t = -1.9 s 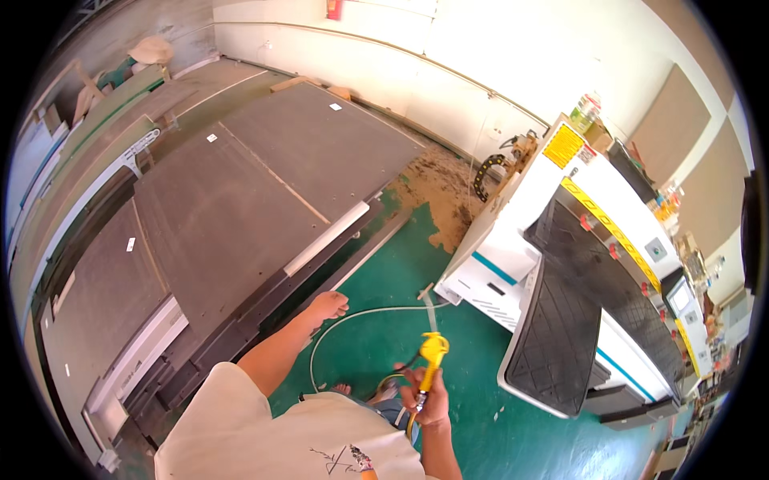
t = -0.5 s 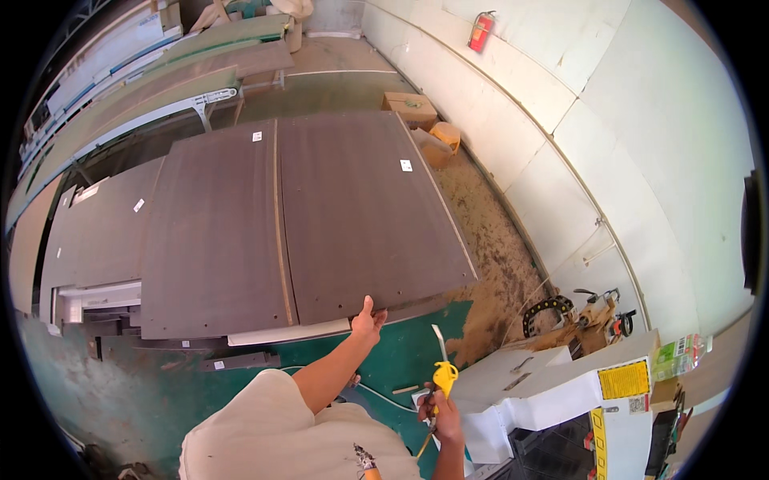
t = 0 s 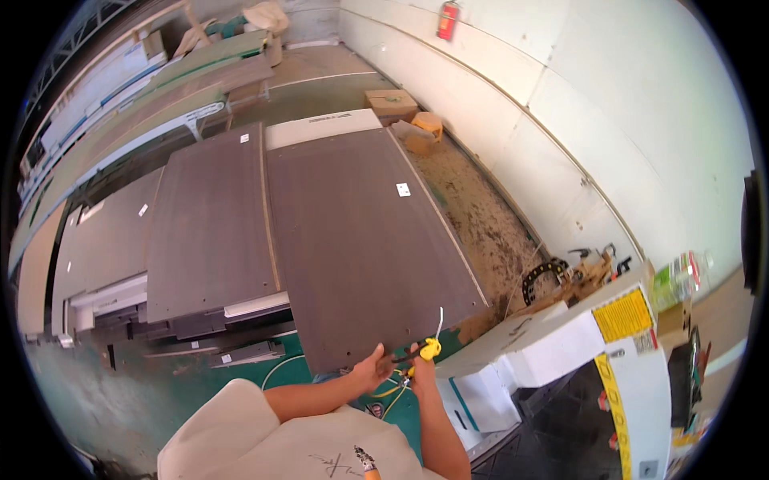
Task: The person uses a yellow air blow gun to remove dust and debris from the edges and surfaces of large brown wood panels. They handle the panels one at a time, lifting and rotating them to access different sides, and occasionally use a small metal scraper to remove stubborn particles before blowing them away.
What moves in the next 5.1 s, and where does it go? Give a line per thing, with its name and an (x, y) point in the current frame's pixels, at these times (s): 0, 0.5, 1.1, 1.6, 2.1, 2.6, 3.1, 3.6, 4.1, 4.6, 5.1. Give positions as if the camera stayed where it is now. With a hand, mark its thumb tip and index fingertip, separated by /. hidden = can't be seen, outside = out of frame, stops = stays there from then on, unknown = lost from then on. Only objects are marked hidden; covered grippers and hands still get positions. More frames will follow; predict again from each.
yellow air blow gun: (430, 349) (437, 359) (451, 457) outside outside hidden outside outside outside (456, 458) outside
large brown wood panel: (367, 246) (381, 269) (392, 334) (393, 415) outside outside outside outside stops
left hand: (381, 346)/(388, 353) (287, 315)/(289, 319) (297, 292)/(308, 298) (296, 344)/(309, 345) (295, 448)/(308, 445) outside (305, 439)/(312, 440) (324, 456)/(328, 447) (390, 451)/(387, 432) (430, 439)/(428, 414) (436, 439)/(446, 420)
right hand: (414, 346)/(415, 347) (420, 362)/(420, 363) (441, 452)/(439, 453) outside outside unknown

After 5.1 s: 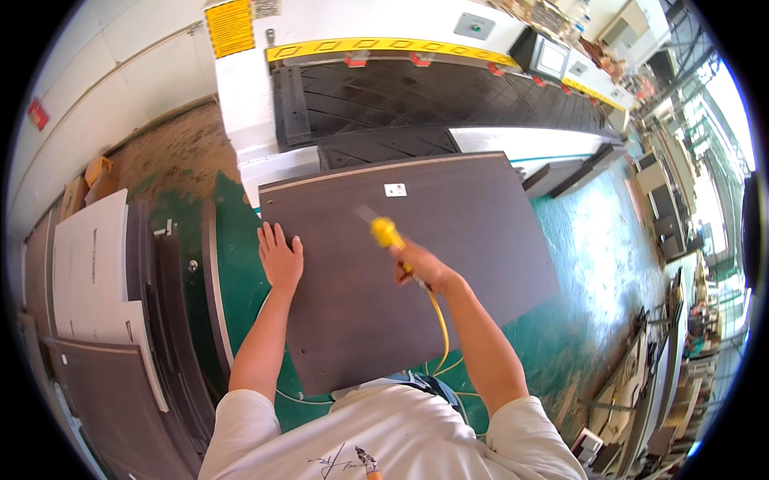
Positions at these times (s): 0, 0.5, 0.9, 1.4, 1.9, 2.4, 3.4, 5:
yellow air blow gun: (386, 233) (461, 294) (547, 324) (564, 323) (552, 250) (523, 191) (570, 278) (522, 226)
large brown wood panel: (402, 264) (402, 264) (402, 264) (402, 264) (402, 264) (402, 264) (406, 246) (424, 106)
left hand: (294, 239)/(275, 225) (337, 294)/(326, 271) (436, 307)/(433, 280) (516, 299)/(518, 276) (460, 190)/(446, 171) (471, 167)/(461, 149) (453, 337)/(457, 306) (531, 31)/(484, 5)
right hand: (392, 246)/(386, 244) (462, 318)/(451, 306) (540, 343)/(535, 332) (565, 335)/(558, 327) (558, 259)/(552, 254) (532, 198)/(522, 198) (574, 289)/(562, 288) (530, 231)/(524, 228)

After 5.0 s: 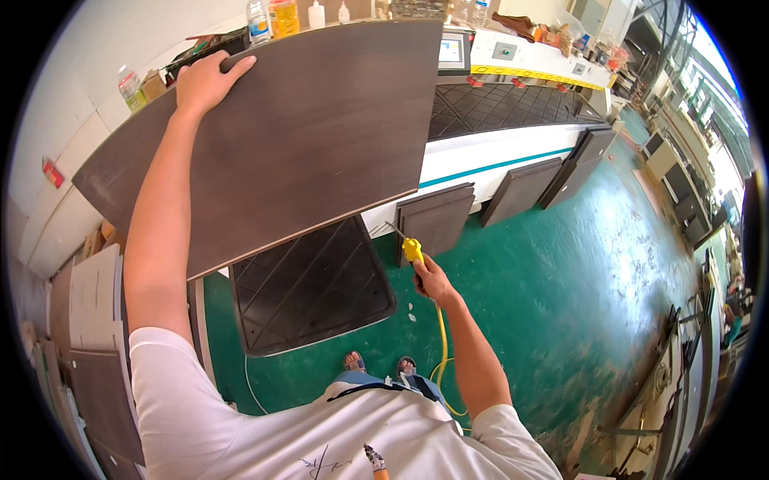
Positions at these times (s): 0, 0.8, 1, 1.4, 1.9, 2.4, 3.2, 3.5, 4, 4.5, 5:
yellow air blow gun: (413, 251) (416, 163) (437, 121) (271, 146) (153, 224) (175, 264) (210, 253) (234, 224) (301, 250) (379, 242) (388, 229)
large brown wood panel: (288, 150) (282, 144) (278, 141) (268, 146) (242, 149) (228, 166) (251, 154) (269, 143) (280, 142) stops
left hand: (255, 60)/(227, 63) (241, 63)/(218, 74) (242, 60)/(222, 75) (179, 92)/(177, 103) (101, 152)/(105, 155) (105, 150)/(105, 157) (100, 150)/(101, 161) (119, 127)/(117, 142) (194, 72)/(180, 89) (209, 65)/(192, 81) (202, 69)/(186, 83)
right hand: (422, 255)/(420, 252) (431, 175)/(422, 169) (450, 133)/(437, 129) (275, 167)/(275, 167) (157, 229)/(161, 208) (191, 284)/(189, 264) (222, 273)/(228, 247) (244, 256)/(250, 226) (303, 260)/(314, 236) (372, 259)/(383, 244) (384, 246)/(383, 237)

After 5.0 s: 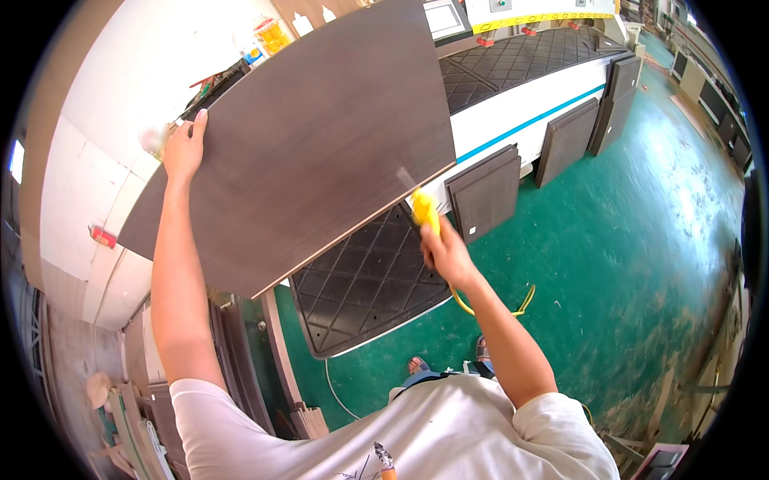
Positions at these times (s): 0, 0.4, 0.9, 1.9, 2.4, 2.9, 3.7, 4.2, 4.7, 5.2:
yellow air blow gun: (424, 210) (372, 189) (477, 269) (551, 314) (462, 244) (442, 281) (505, 319) (517, 315) (519, 369) (520, 359)
large brown wood panel: (306, 150) (303, 156) (304, 155) (393, 294) (387, 264) stops
small metal pincer-like scraper tool: hidden hidden hidden hidden hidden hidden (393, 8) (381, 3) (476, 156) (470, 164)
left hand: (204, 113)/(197, 129) (203, 115)/(196, 129) (206, 132)/(190, 144) (388, 394)/(396, 365) (380, 354)/(378, 327) (480, 281)/(475, 275) (507, 298)/(499, 308) (513, 291)/(512, 299) (505, 348)/(513, 350) (505, 340)/(512, 341)
right hand: (423, 228)/(422, 219) (392, 206)/(391, 191) (484, 282)/(480, 283) (560, 326)/(552, 326) (466, 268)/(464, 265) (464, 262)/(451, 260) (400, 11)/(397, 5) (390, 5)/(386, 2) (478, 156)/(481, 168) (477, 169)/(479, 172)

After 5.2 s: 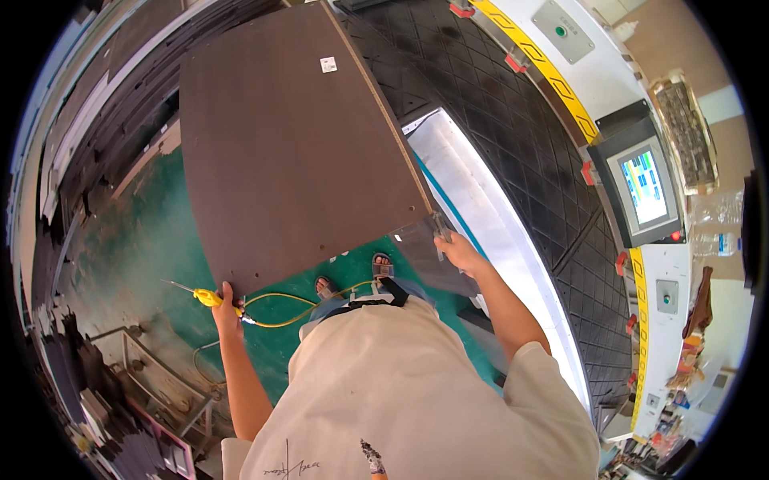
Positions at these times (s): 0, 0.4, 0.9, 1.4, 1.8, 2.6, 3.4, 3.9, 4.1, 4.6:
small metal pincer-like scraper tool: (442, 230) (441, 228) (442, 228) (445, 225) (450, 240) (416, 225) stops
right hand: (434, 241)/(434, 243) (429, 233)/(434, 239) (436, 233)/(437, 229) (438, 234)/(442, 234) (443, 244)/(434, 245) (414, 233)/(416, 232) (417, 231)/(423, 240) (414, 232)/(418, 235) (412, 231)/(417, 239) (418, 235)/(428, 238)

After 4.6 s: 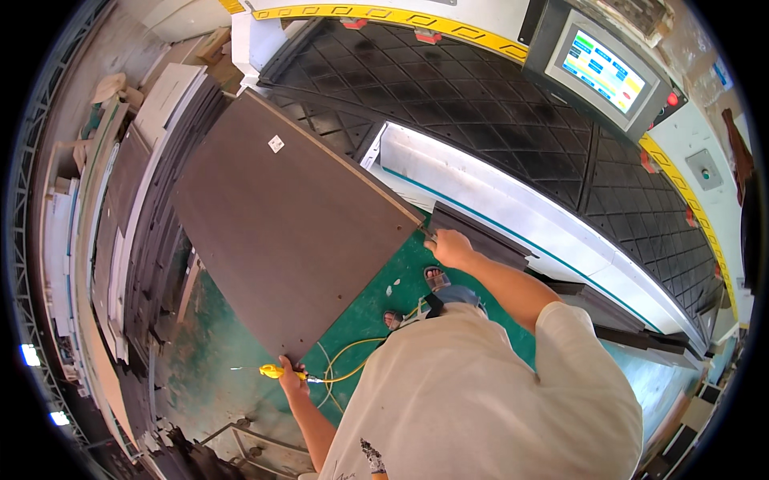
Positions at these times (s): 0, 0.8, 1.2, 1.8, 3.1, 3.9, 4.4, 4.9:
yellow air blow gun: (272, 371) (277, 373) (278, 395) (298, 382) (190, 264) (314, 311) (319, 308) (325, 302)
large brown wood panel: (288, 222) (280, 217) (310, 250) (298, 246) (304, 181) (304, 210) (315, 197) (315, 197)
small metal pincer-like scraper tool: (428, 234) (412, 198) (471, 295) (350, 370) (441, 268) (402, 311) (383, 324) (386, 318)
left hand: (279, 355)/(289, 358) (287, 359)/(296, 362) (289, 383)/(292, 382) (310, 380)/(311, 378) (201, 257)/(207, 262) (338, 309)/(339, 315) (339, 308)/(341, 311) (343, 305)/(342, 305)
right hand: (427, 245)/(440, 242) (408, 214)/(417, 199) (458, 307)/(468, 294) (346, 383)/(349, 380) (429, 269)/(430, 270) (395, 328)/(387, 320) (383, 336)/(387, 333) (382, 333)/(392, 323)

